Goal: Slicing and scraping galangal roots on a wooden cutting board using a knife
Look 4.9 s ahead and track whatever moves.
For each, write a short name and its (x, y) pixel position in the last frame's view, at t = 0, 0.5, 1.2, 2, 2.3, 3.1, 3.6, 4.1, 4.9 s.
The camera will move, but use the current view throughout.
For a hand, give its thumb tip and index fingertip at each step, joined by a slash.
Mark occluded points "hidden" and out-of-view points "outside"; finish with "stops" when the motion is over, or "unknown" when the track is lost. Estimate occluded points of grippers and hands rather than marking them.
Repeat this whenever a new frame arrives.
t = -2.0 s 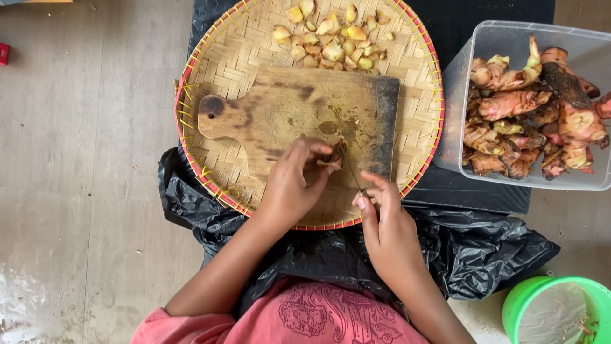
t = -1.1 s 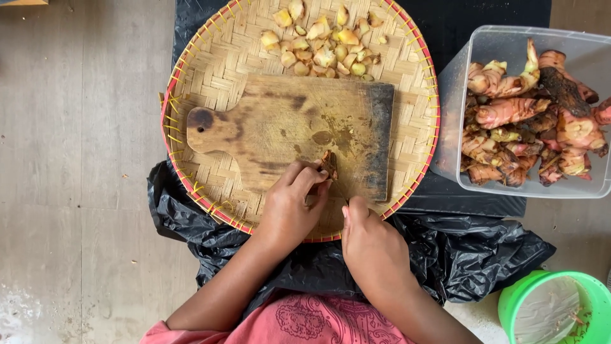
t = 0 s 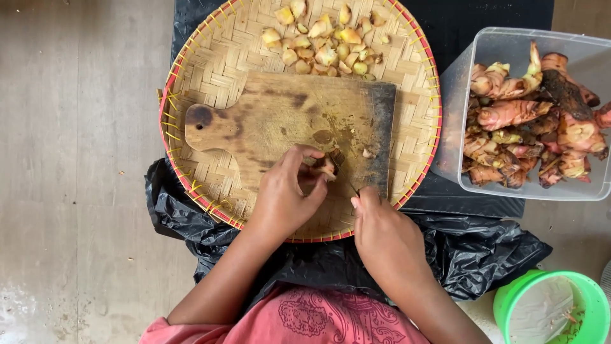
small knife with wooden handle: (357, 193) (349, 192) (359, 187) (377, 204) (390, 206) (353, 209) (360, 214) (349, 206) (337, 182)
partly trimmed galangal chunk: (325, 167) (323, 164) (320, 155) (341, 155) (332, 164) (317, 162) (319, 168) (308, 165) (311, 171)
left hand: (325, 181)/(322, 158) (331, 178)/(322, 158) (322, 173)/(312, 147) (343, 164)/(354, 137) (322, 158)/(337, 149) (324, 161)/(332, 149) (311, 179)/(320, 151) (315, 180)/(307, 157) (322, 176)/(312, 165)
right hand: (354, 205)/(363, 204) (347, 198)/(362, 203) (357, 199)/(369, 201) (369, 213)/(384, 203) (395, 219)/(398, 196) (361, 222)/(355, 211) (366, 228)/(359, 215) (351, 215)/(347, 200) (339, 194)/(340, 185)

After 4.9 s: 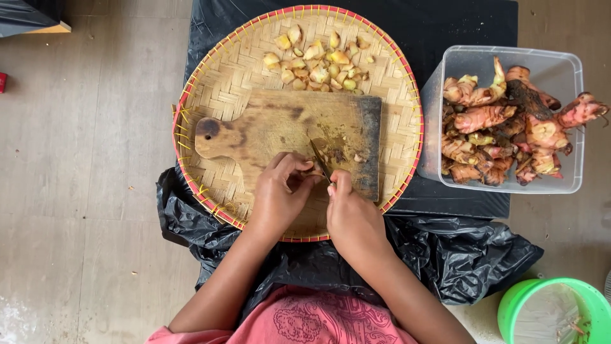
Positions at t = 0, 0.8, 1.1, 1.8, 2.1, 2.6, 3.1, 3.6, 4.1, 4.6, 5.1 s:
small knife with wooden handle: (330, 182) (333, 189) (329, 180) (340, 177) (357, 183) (345, 178) (339, 175) (342, 193) (333, 193) (340, 181) (359, 190)
partly trimmed galangal chunk: (306, 172) (306, 169) (308, 170) (308, 163) (311, 163) (309, 165) (308, 166) (312, 164) (307, 167) (308, 166) (309, 158)
right hand: (332, 192)/(333, 184) (335, 199)/(334, 188) (328, 186)/(332, 177) (346, 180)/(340, 176) (358, 184)/(354, 176) (347, 181)/(341, 160) (342, 178)/(333, 156) (342, 202)/(333, 177) (342, 210)/(328, 182) (344, 192)/(333, 164) (359, 199)/(353, 173)

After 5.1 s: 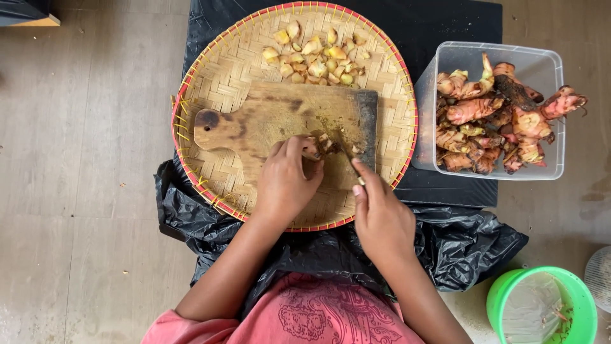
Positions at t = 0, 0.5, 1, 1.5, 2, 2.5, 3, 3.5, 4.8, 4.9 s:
small knife with wooden handle: (360, 179) (335, 181) stops
partly trimmed galangal chunk: (310, 149) (290, 145) stops
bunch of dark galangal trimmings: (329, 145) (329, 145) (329, 145) (330, 144) hidden hidden hidden (417, 184) hidden hidden
left hand: (320, 166)/(307, 149) (296, 163)/(285, 131) (293, 161)/(285, 133) (293, 162)/(286, 134) stops
right hand: (360, 187)/(354, 163) (341, 179)/(340, 163) (324, 152)/(315, 146) (343, 143)/(320, 133) (327, 157)/(328, 152) (337, 162)/(338, 168) (408, 192)/(401, 189) (428, 183)/(423, 174) (409, 187)/(408, 166) (406, 187)/(405, 170)

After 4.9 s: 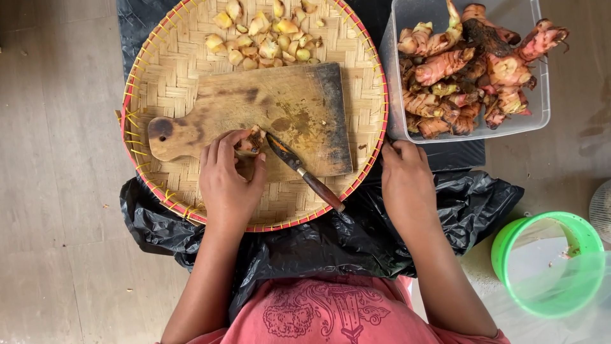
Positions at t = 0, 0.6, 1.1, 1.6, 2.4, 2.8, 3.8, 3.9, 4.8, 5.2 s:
small knife with wooden handle: (302, 171) (302, 171) (300, 172) (325, 168) (335, 173) (353, 181) (342, 163) (341, 161) (335, 161) (318, 168)
partly trimmed galangal chunk: (249, 142) (249, 144) (246, 144) (246, 143) (268, 154) (286, 170) (262, 134) (263, 126) (288, 145) (297, 133)
bunch of dark galangal trimmings: hidden (404, 174) (286, 209) stops
left hand: (260, 157)/(247, 134) (260, 158)/(247, 133) (258, 158)/(243, 134) (253, 161)/(233, 131) (269, 174)/(258, 135) (282, 188)/(269, 137) (274, 150)/(253, 100) (271, 143)/(255, 93) (284, 142)/(289, 132) (295, 156)/(292, 118)
right hand: (386, 162)/(383, 144) (393, 165)/(390, 158) (316, 193)/(306, 189) (338, 182)/(319, 164) (348, 184)/(328, 169) (347, 195)/(331, 168) (345, 173)/(335, 146) (343, 170)/(332, 141) (338, 168)/(328, 140) (324, 169)/(315, 130)

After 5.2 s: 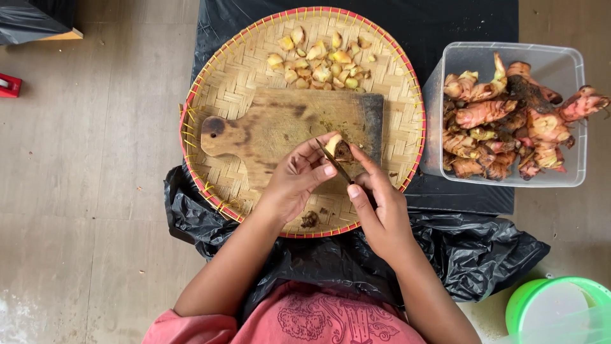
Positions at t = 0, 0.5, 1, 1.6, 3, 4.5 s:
small knife with wooden handle: (351, 184) (360, 189) (355, 193) (348, 195) (351, 194) (347, 204)
partly trimmed galangal chunk: (338, 149) (343, 155) (342, 159) (333, 168) (334, 172) (283, 149)
left hand: (333, 169)/(335, 135) (338, 166)/(341, 135) (338, 172)/(342, 142) (330, 171)/(341, 147) (329, 175)/(339, 149) (282, 156)/(280, 126)
right hand: (359, 185)/(356, 149) (354, 191)/(356, 155) (352, 196)/(355, 161) (345, 198)/(349, 156) (347, 195)/(345, 166) (351, 217)/(345, 205)

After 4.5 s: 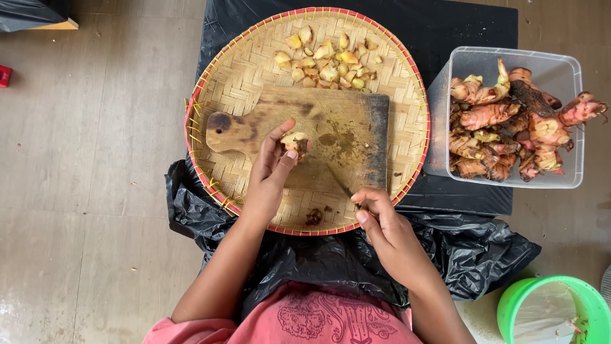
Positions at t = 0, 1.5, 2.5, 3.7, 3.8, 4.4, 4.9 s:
small knife with wooden handle: (356, 202) (361, 209) (361, 206) (388, 215) (391, 207) (375, 182) (389, 181)
partly trimmed galangal chunk: (294, 145) (335, 183) (312, 158) (305, 156) stops
left hand: (294, 153)/(292, 123) (328, 184)/(342, 165) (308, 166)/(313, 139) (302, 164)/(306, 138) stops
right hand: (360, 214)/(354, 203) (356, 213)/(353, 171) (360, 210)/(357, 188) (384, 221)/(380, 212) (387, 216)/(385, 203) (375, 189)/(372, 179) (388, 181)/(386, 173)

